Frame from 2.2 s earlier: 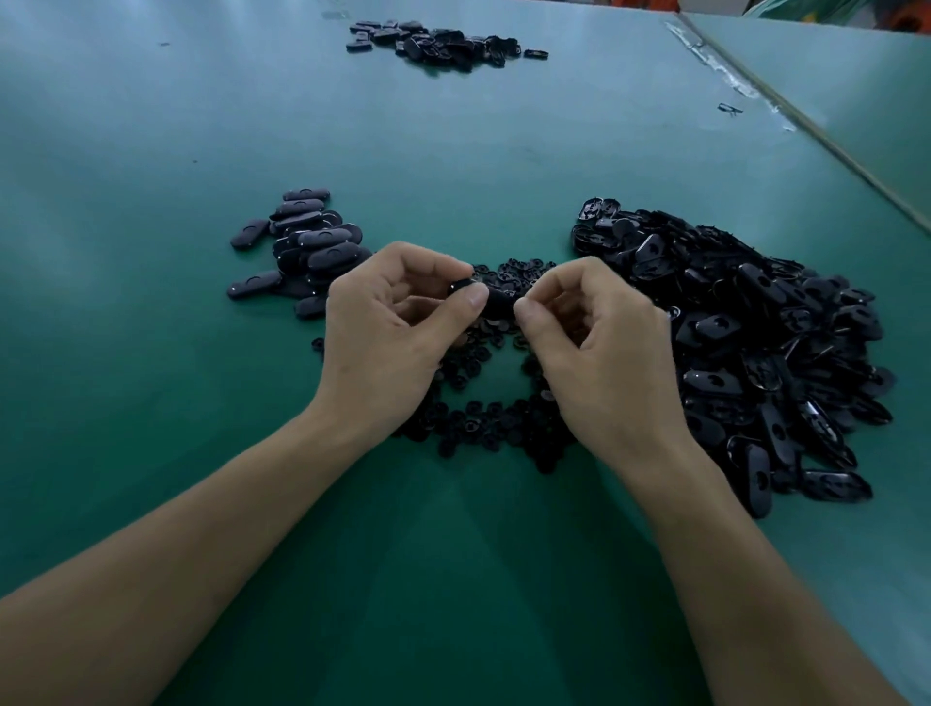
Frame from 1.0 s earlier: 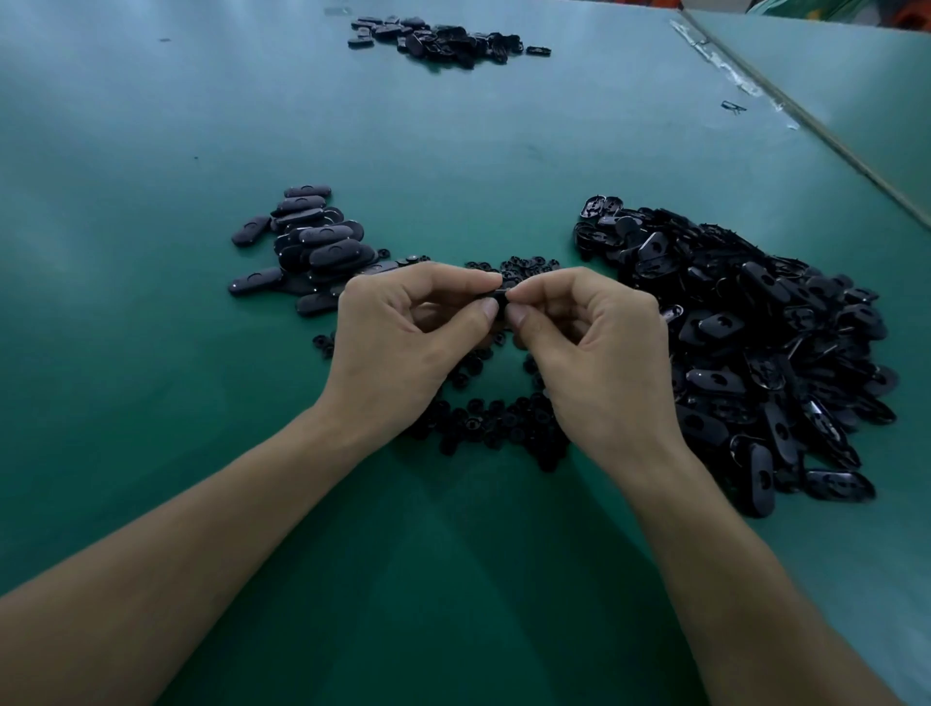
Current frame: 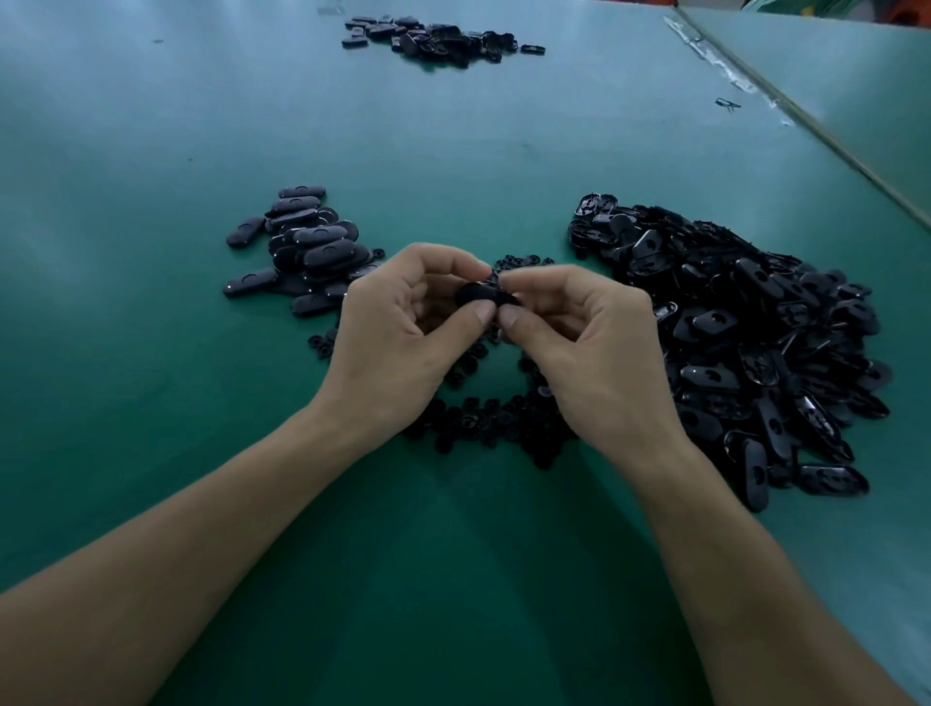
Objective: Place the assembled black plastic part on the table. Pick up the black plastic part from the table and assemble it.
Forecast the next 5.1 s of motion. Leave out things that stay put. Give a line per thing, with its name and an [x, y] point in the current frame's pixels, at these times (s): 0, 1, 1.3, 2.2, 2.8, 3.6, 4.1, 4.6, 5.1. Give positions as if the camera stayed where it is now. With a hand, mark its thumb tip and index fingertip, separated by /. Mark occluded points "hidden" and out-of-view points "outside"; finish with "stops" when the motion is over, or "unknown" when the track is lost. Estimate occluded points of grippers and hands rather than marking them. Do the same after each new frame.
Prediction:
black oval plastic part: [487, 296] [468, 280] [382, 242] [366, 250] [356, 255] stops
black oval plastic part: hidden hidden hidden [611, 310] [485, 307] [494, 295] [481, 280] [481, 284] [488, 294]
left hand: [492, 308]/[487, 273] [468, 278]/[464, 254] [377, 212]/[373, 211] [406, 243]/[399, 244] [484, 281]/[473, 291] [484, 299]/[488, 271] [460, 278]/[467, 261] [468, 293]/[466, 276] [479, 303]/[480, 279]
right hand: [499, 314]/[497, 277] [572, 300]/[568, 270] [607, 325]/[608, 306] [619, 308]/[619, 276] [493, 316]/[493, 290] [522, 289]/[514, 276] [479, 344]/[476, 336] [540, 307]/[516, 285] [514, 303]/[502, 287]

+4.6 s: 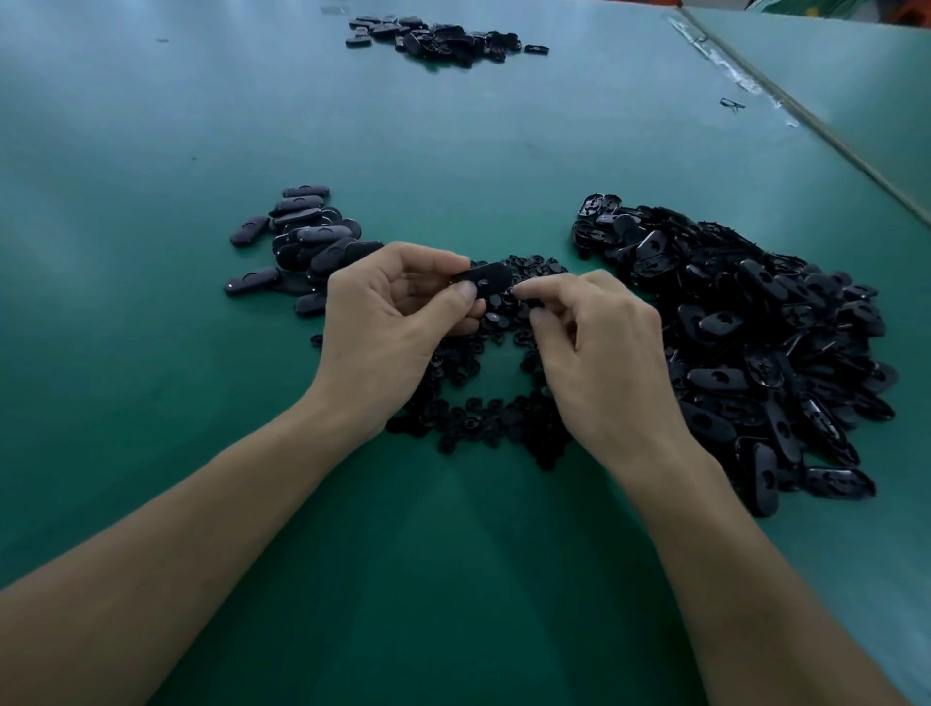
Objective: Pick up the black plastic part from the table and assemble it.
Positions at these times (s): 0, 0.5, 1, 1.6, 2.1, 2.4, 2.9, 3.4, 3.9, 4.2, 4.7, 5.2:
black oval plastic part: [482, 281] [488, 291] [488, 300] [490, 304] [475, 297] [489, 300] [494, 303] [498, 308] [485, 292] stops
left hand: [468, 290]/[467, 273] [479, 300]/[480, 276] [493, 313]/[498, 286] [493, 316]/[500, 286] [493, 307]/[483, 283] [494, 311]/[494, 283] [501, 316]/[502, 283] [497, 322]/[505, 289] [483, 302]/[487, 279] [481, 302]/[484, 280] [480, 298]/[486, 277] [478, 297]/[481, 269]
right hand: [540, 304]/[516, 282] [514, 300]/[502, 284] [500, 309]/[501, 303] [507, 307]/[500, 296] [501, 306]/[490, 289] [508, 313]/[494, 280] [510, 317]/[507, 296] [516, 318]/[506, 298] [505, 302]/[505, 287] [496, 306]/[498, 295] [495, 302]/[494, 305] [523, 285]/[508, 273]

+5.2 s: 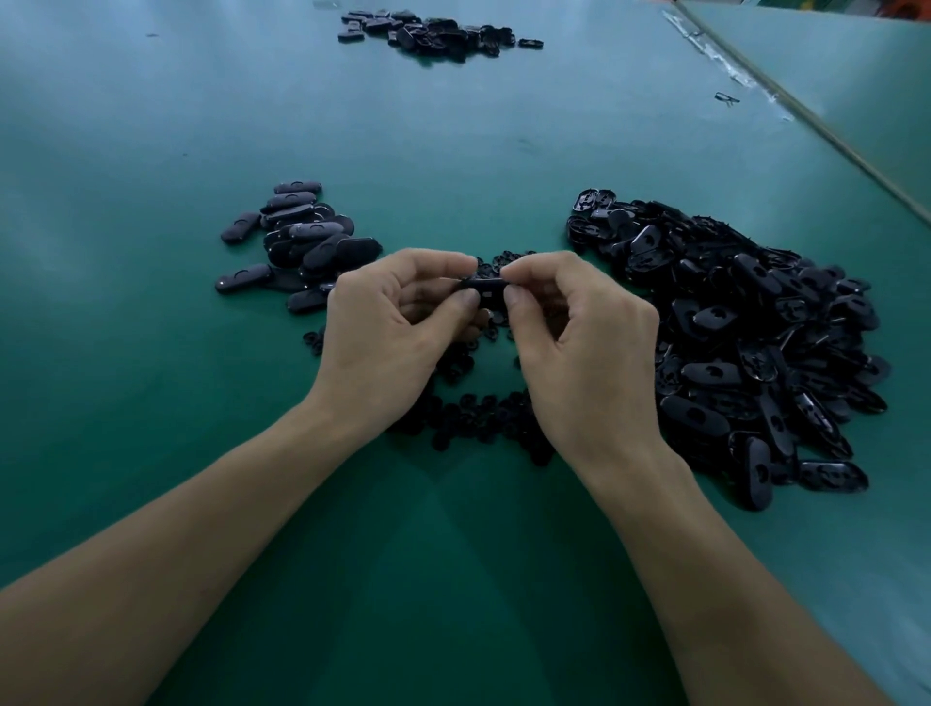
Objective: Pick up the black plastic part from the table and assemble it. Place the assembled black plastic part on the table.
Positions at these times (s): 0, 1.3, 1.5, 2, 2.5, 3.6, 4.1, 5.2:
black oval plastic part: [486, 291] [467, 294] [480, 295] [484, 298] [485, 303] [326, 227] hidden [321, 232]
black oval plastic part: hidden hidden hidden hidden hidden hidden [512, 298] [489, 274]
left hand: [473, 295]/[476, 267] [481, 306]/[483, 281] [484, 306]/[488, 279] [490, 313]/[494, 279] [494, 318]/[495, 286] [319, 214]/[304, 212] [386, 209]/[381, 217] [473, 287]/[477, 264]
right hand: [518, 282]/[503, 270] [495, 309]/[477, 289] [501, 304]/[489, 270] [499, 309]/[497, 295] [501, 310]/[497, 301] [631, 265]/[622, 250] [536, 286]/[535, 272] [525, 288]/[520, 275]

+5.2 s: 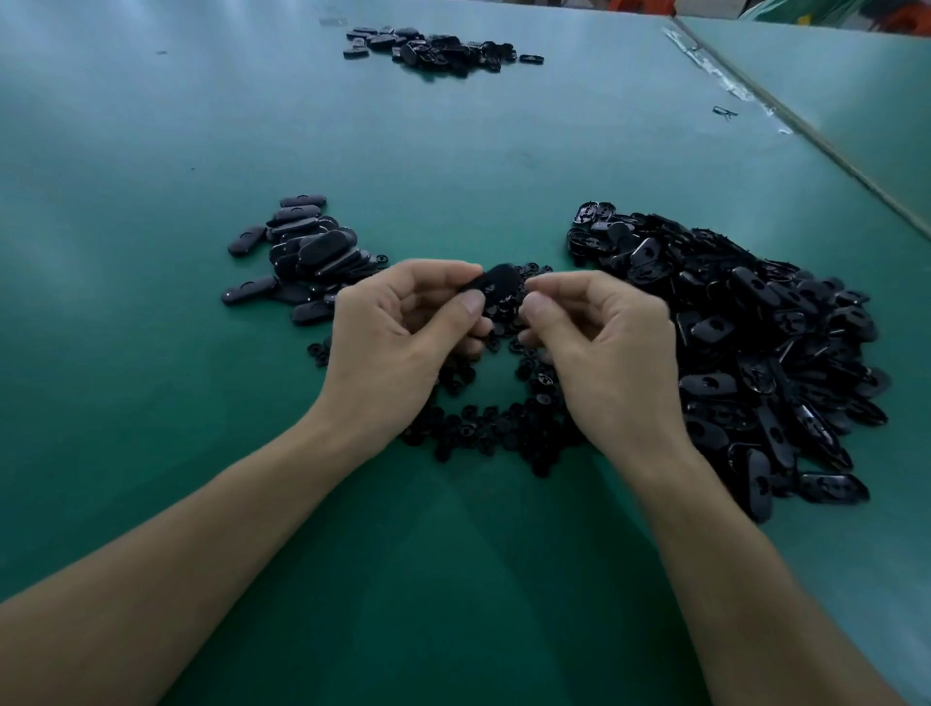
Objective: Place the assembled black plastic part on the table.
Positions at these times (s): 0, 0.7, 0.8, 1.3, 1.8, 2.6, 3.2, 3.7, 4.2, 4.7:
black oval plastic part: [492, 287] [475, 288] [483, 295] [488, 308] [492, 310] [484, 314] [474, 312] [475, 311] [489, 304] [491, 303]
left hand: [475, 300]/[479, 278] [458, 289]/[466, 269] [467, 297]/[471, 273] [487, 314]/[494, 288] [492, 320]/[500, 291] [490, 322]/[500, 294] [491, 321]/[494, 295] [486, 315]/[493, 289] [475, 303]/[476, 286] [474, 308]/[481, 282]
right hand: [527, 300]/[522, 288] [500, 314]/[502, 321] [507, 310]/[508, 311] [502, 317]/[500, 304] [504, 319]/[500, 311] [503, 324]/[490, 309] [503, 321]/[485, 300] [493, 331]/[487, 304] [537, 290]/[524, 269] [516, 302]/[507, 278]

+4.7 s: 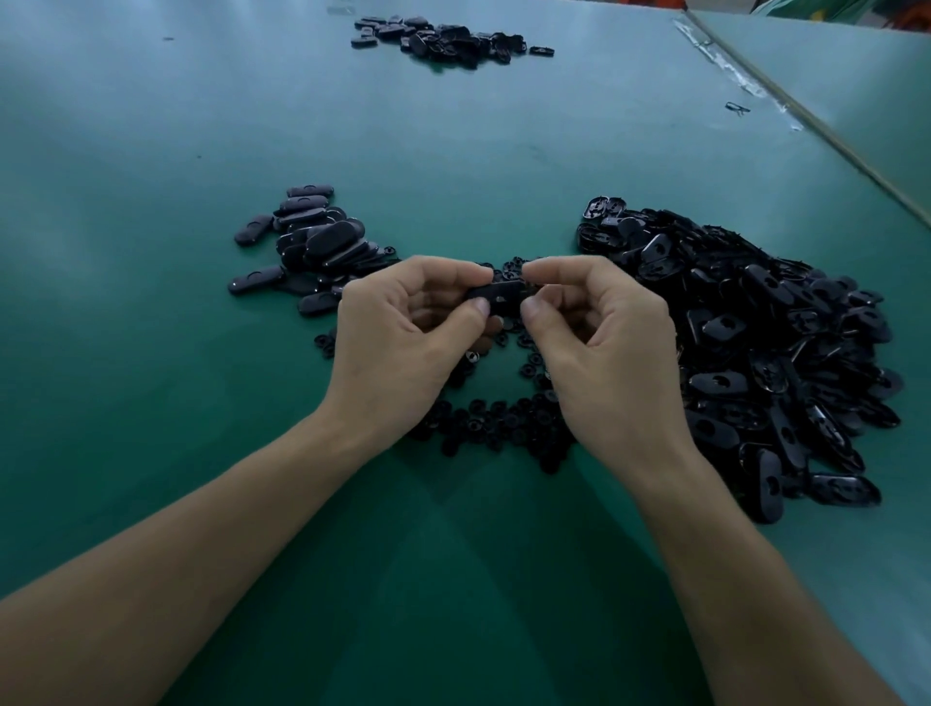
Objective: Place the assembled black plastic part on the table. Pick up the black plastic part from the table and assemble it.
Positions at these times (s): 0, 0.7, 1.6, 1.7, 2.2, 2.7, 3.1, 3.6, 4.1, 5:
black oval plastic part: [500, 297] [495, 310] [502, 306] [504, 304] [508, 311] [463, 265] [377, 221] [332, 239] [337, 243] [346, 251]
left hand: [483, 302]/[491, 275] [500, 320]/[511, 295] [506, 315]/[508, 290] [506, 316]/[506, 287] [509, 324]/[510, 295] [457, 268]/[455, 251] [374, 209]/[364, 202] [356, 222]/[333, 208] [414, 222]/[439, 245] [498, 299]/[504, 265]
right hand: [525, 296]/[517, 272] [509, 315]/[508, 311] [517, 315]/[507, 284] [517, 316]/[510, 291] [523, 320]/[522, 315] [642, 313]/[631, 300] [646, 338]/[638, 315] [636, 342]/[632, 319] [645, 271]/[634, 249] [536, 280]/[540, 285]

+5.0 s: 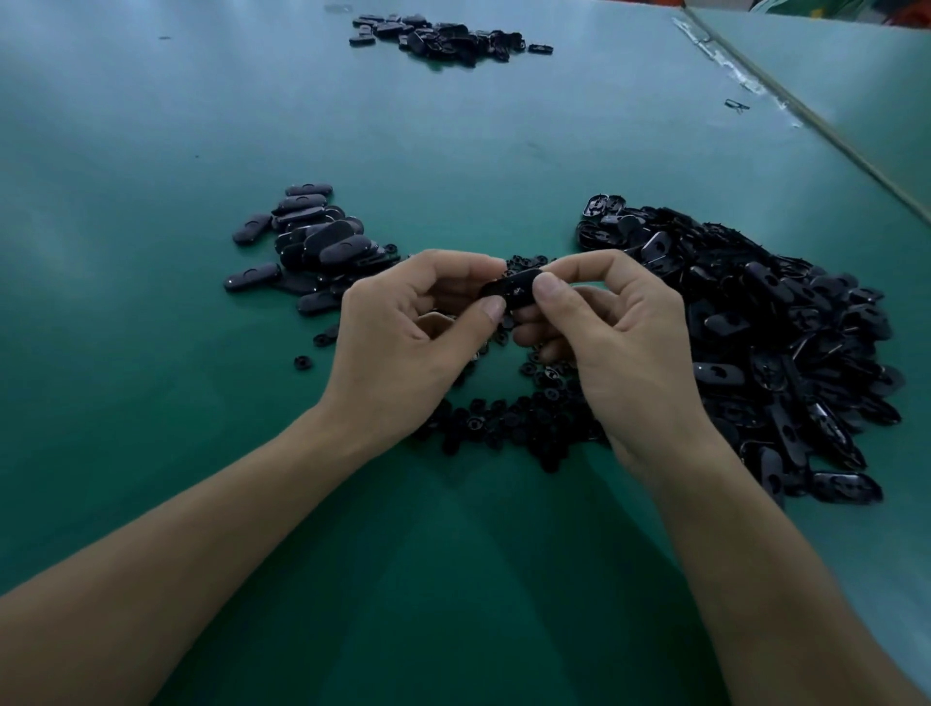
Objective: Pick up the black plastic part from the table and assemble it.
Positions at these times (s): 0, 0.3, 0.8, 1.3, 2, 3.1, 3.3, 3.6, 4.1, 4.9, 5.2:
black oval plastic part: [514, 288] [496, 284] [479, 273] [480, 286] [490, 301] [493, 291] [494, 295] [495, 299] [480, 296] [497, 304] [495, 308]
left hand: [497, 298]/[503, 265] [483, 285]/[490, 263] [463, 279]/[467, 257] [469, 283]/[475, 259] [490, 301]/[500, 276] [483, 296]/[486, 271] [486, 302]/[490, 274] [492, 307]/[499, 277] [488, 305]/[493, 281] [502, 320]/[498, 288] [501, 325]/[499, 292]
right hand: [535, 279]/[539, 284] [537, 285]/[526, 279] [472, 343]/[470, 337] [511, 301]/[510, 276] [505, 309]/[501, 298] [519, 298]/[523, 287] [513, 298]/[515, 292] [508, 307]/[508, 302] [500, 312]/[487, 289] [511, 315]/[512, 299] [513, 313]/[511, 308]

